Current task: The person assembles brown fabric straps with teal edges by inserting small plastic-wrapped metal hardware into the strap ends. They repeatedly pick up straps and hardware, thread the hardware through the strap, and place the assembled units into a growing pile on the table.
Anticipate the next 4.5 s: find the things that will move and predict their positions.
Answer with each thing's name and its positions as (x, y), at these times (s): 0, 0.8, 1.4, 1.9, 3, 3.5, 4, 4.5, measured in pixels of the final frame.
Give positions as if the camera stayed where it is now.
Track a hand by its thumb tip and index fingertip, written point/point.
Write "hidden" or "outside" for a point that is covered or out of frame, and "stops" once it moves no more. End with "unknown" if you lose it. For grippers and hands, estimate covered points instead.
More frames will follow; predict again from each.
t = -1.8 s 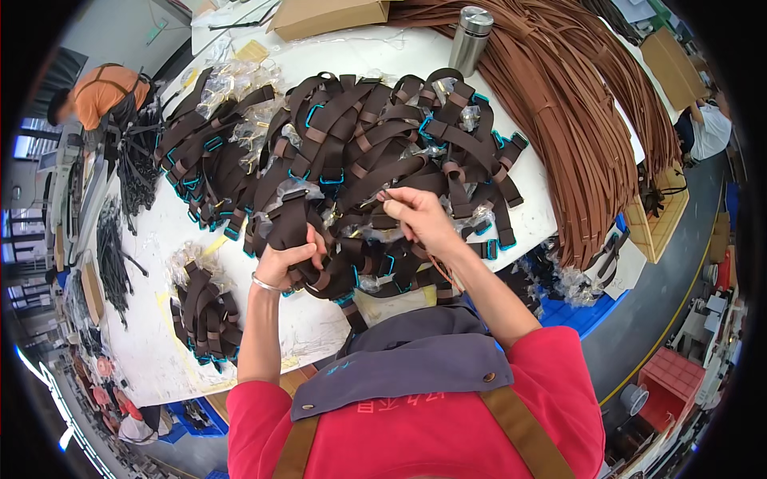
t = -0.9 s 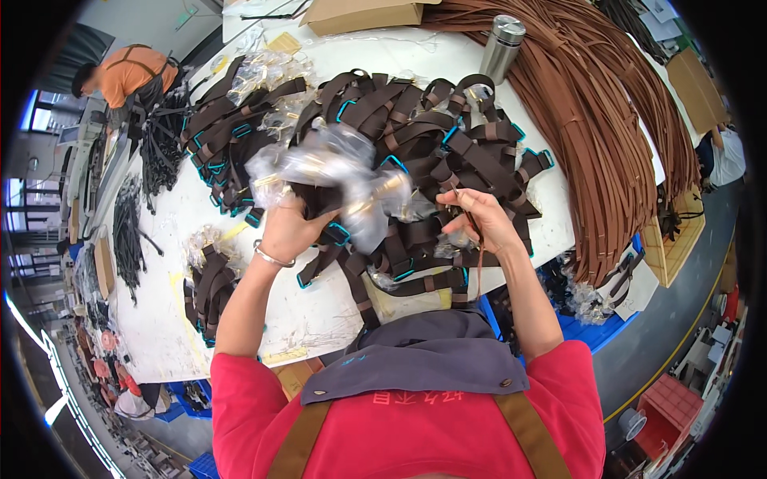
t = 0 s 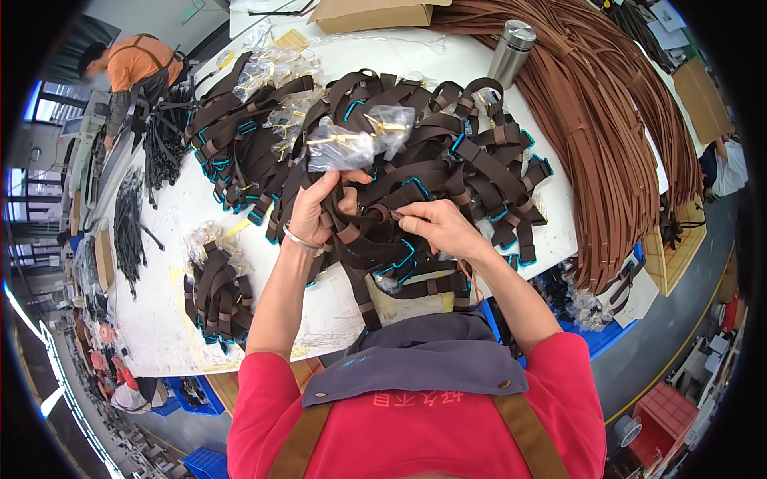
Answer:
thread snips with orange cord: (405, 217) (454, 203) (438, 221) (434, 210) (312, 231) (341, 286) (371, 310) (381, 301)
bundle of brown straps with teal buckles: (336, 192) (266, 200) (299, 228) (324, 230) (221, 313) (154, 329) (208, 300) (209, 293)
left hand: (327, 161)/(365, 178) (242, 203)/(291, 204) (320, 238)/(322, 236) (344, 246)/(344, 224) (233, 327)/(229, 289) (172, 327)/(155, 297) (223, 283)/(197, 268) (280, 224)/(271, 207)
right hand: (404, 222)/(398, 214) (449, 210)/(451, 193) (426, 231)/(432, 213) (429, 186)/(411, 198) (322, 236)/(327, 228) (346, 294)/(340, 277) (370, 320)/(370, 302) (380, 310)/(379, 298)

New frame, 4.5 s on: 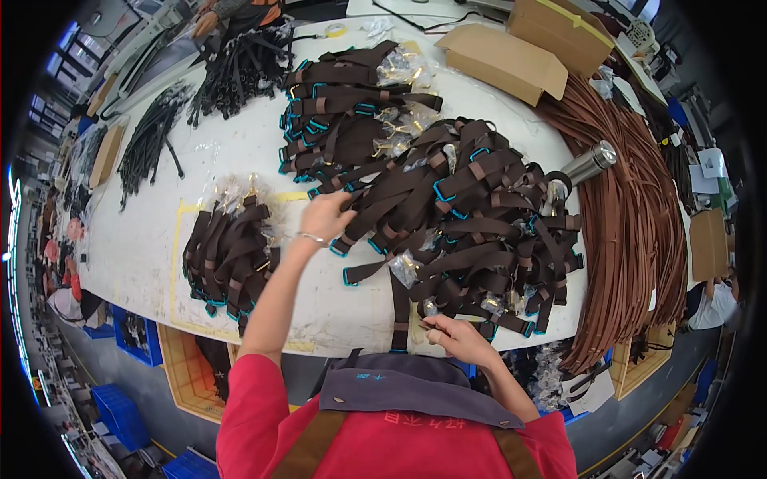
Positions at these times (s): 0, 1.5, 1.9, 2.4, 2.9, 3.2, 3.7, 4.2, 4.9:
thread snips with orange cord: (431, 326) (473, 242) (478, 237) (430, 216) (443, 226) (440, 225) (440, 234) (467, 241) (440, 179)
bundle of brown straps with teal buckles: hidden (376, 246) (387, 237) (383, 239) (390, 211) (383, 223) (396, 211) (402, 185) (382, 215)
left hand: (351, 216)/(348, 195) (355, 299)/(360, 299) (421, 225)/(415, 199) (401, 216)/(406, 223) (404, 208)/(407, 208) (395, 214)/(398, 232) (411, 211)/(427, 197) (428, 174)/(415, 159) (402, 222)/(405, 220)
right hand: (431, 333)/(427, 322) (471, 227)/(458, 229) (480, 221)/(463, 225) (429, 219)/(422, 217) (444, 236)/(442, 219) (440, 232)/(433, 222) (439, 239)/(439, 227) (465, 245)/(458, 234) (435, 162)/(425, 176)

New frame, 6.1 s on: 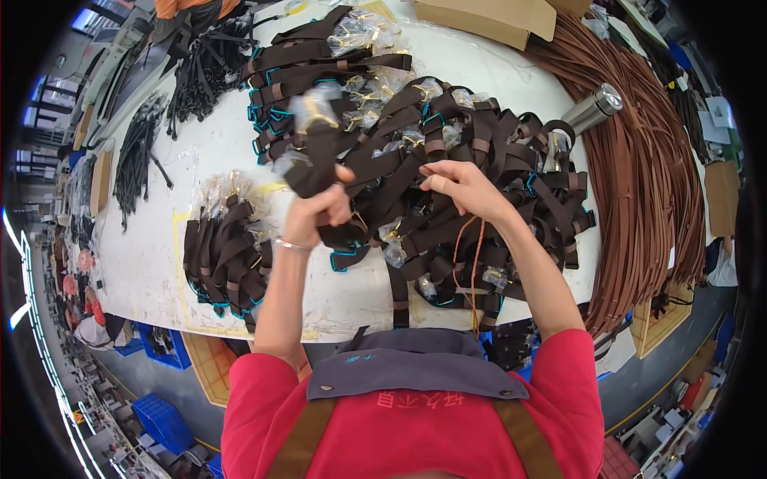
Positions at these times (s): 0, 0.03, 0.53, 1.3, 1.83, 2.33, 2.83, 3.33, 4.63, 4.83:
thread snips with orange cord: (433, 175) (437, 174) (412, 191) (401, 214) (394, 230) (408, 266) (421, 246) (417, 154) (353, 194) (356, 179)
bundle of brown straps with teal buckles: (321, 177) (337, 178) (315, 252) (336, 289) (282, 263) (177, 268) (197, 254) hidden hidden hidden
bundle of brown straps with teal buckles: hidden hidden hidden hidden hidden hidden (373, 192) (365, 206) (299, 213) (301, 215)
left hand: (337, 186)/(347, 170) (354, 192)/(356, 182) (312, 241)/(324, 244) (348, 287)/(359, 272) (315, 264)/(333, 249) (208, 253)/(195, 244) (369, 166)/(363, 163) (367, 205)/(375, 200) (288, 190)/(300, 191) (290, 192)/(303, 191)
right hand: (432, 184)/(427, 178) (435, 183)/(430, 174) (430, 190)/(421, 180) (388, 280)/(385, 264) (397, 239)/(393, 225) (411, 276)/(402, 256) (423, 241)/(410, 236) (406, 129)/(391, 144) (356, 200)/(366, 192) (358, 184)/(368, 174)

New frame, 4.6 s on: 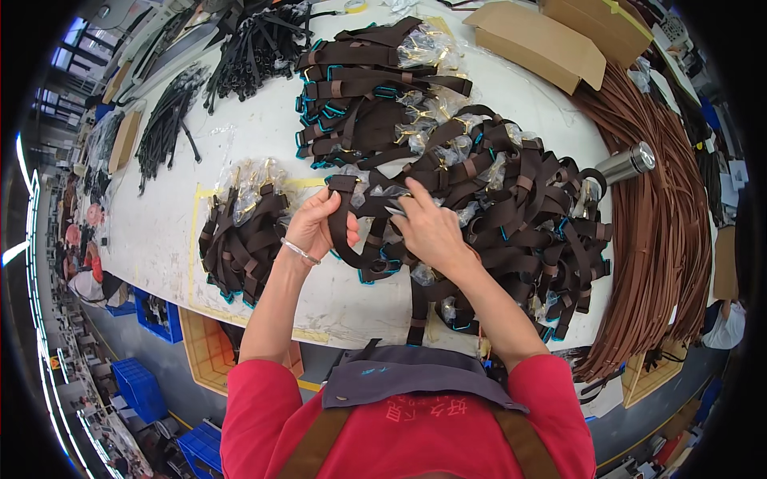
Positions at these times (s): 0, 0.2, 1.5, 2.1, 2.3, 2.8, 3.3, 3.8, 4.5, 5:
thread snips with orange cord: (397, 208) (402, 194) (402, 212) (386, 223) (395, 231) (462, 222) (450, 173) (373, 212) (365, 221) (380, 189)
bundle of brown straps with teal buckles: (343, 218) (346, 221) (362, 259) (320, 239) (311, 231) (386, 222) (368, 199) (314, 218) (296, 227) (291, 249)
left hand: (336, 193)/(348, 196) (339, 195)/(351, 196) (355, 252)/(372, 241) (316, 226)/(332, 217) (314, 231)/(323, 208) (395, 202)/(397, 194) (367, 209)/(370, 200) (316, 198)/(326, 199) (298, 218)/(309, 210) (290, 258)/(309, 233)
right hand: (399, 215)/(410, 208) (404, 200)/(414, 192) (385, 191)/(378, 201) (385, 231)/(384, 222) (395, 240)/(393, 228) (459, 213)/(448, 207) (445, 150)/(429, 156) (369, 220)/(368, 210) (369, 224)/(373, 213) (383, 199)/(394, 188)

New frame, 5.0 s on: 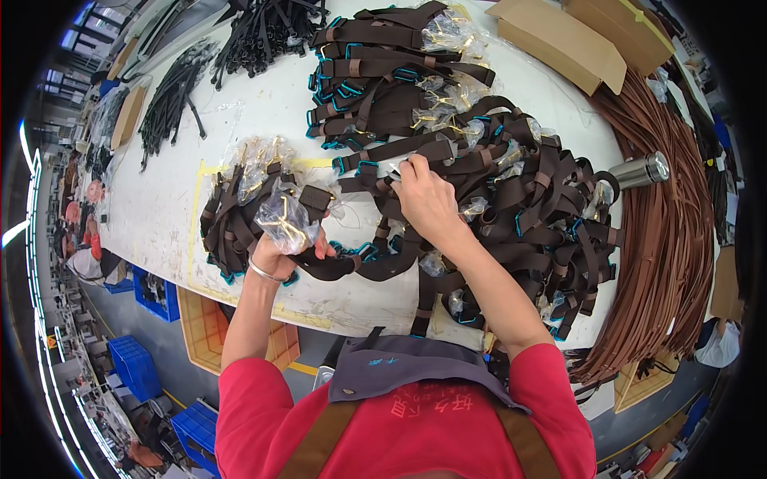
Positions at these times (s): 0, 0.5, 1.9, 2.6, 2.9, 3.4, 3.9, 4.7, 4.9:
thread snips with orange cord: (395, 174) (430, 196) hidden hidden hidden hidden (409, 246) (409, 262) (418, 264)
bundle of brown straps with teal buckles: (302, 234) (316, 263) (312, 312) (223, 220) (220, 221) (228, 217) hidden hidden hidden
bundle of brown straps with teal buckles: hidden hidden hidden hidden hidden (380, 227) (310, 235) (333, 191) (344, 211)
left hand: (299, 243)/(319, 216) (311, 265)/(327, 249) (312, 322)/(320, 295) (255, 191)/(227, 173) (269, 254)/(255, 216) (414, 241)/(422, 233) (346, 247)/(354, 229) (352, 187)/(362, 172) (358, 200)/(370, 190)
right hand: (398, 184)/(410, 174) (433, 186)/(412, 190) (401, 274)/(402, 278) (371, 293)/(373, 285) (319, 261)/(321, 254) (388, 302)/(378, 311) (407, 233)/(399, 247) (410, 270)/(406, 262) (416, 270)/(409, 265)

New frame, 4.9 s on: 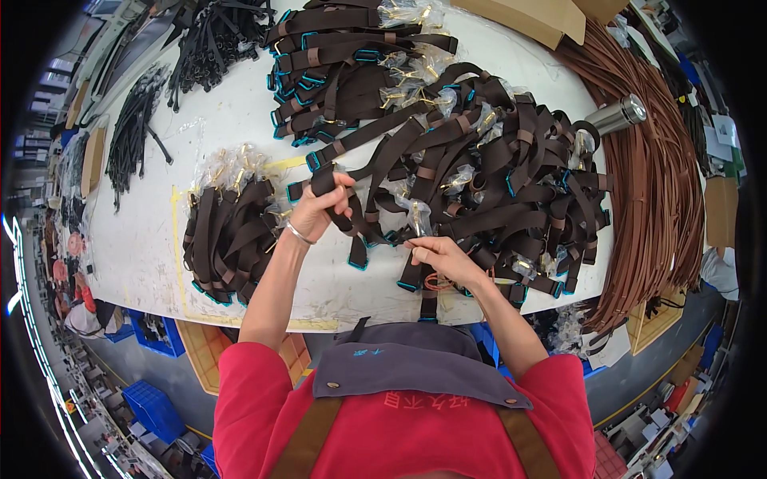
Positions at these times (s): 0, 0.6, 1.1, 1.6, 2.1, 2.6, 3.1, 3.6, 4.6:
thread snips with orange cord: (415, 244) (442, 250) (430, 236) (333, 191) (415, 321) (437, 311) (430, 240) (428, 131) (444, 167)
bundle of brown straps with teal buckles: (333, 201) (368, 260) (334, 247) (233, 250) (147, 228) (200, 242) (216, 227) hidden hidden
brown strap with teal buckle: hidden hidden hidden hidden (373, 171) (373, 171) (384, 153) (377, 170) (383, 224)
left hand: (342, 190)/(352, 178) (393, 258)/(393, 246) (350, 253)/(350, 255) (249, 275)/(250, 256) (178, 222)/(180, 167) (228, 222)/(199, 205) (405, 146)/(389, 125) (374, 157)/(378, 166) (407, 214)/(387, 203)
right hand: (415, 251)/(406, 248) (439, 248)/(425, 247) (412, 238)/(397, 235) (308, 212)/(303, 190) (402, 326)/(389, 318) (426, 317)/(418, 303) (426, 233)/(409, 236) (436, 108)/(415, 124) (444, 151)/(427, 156)

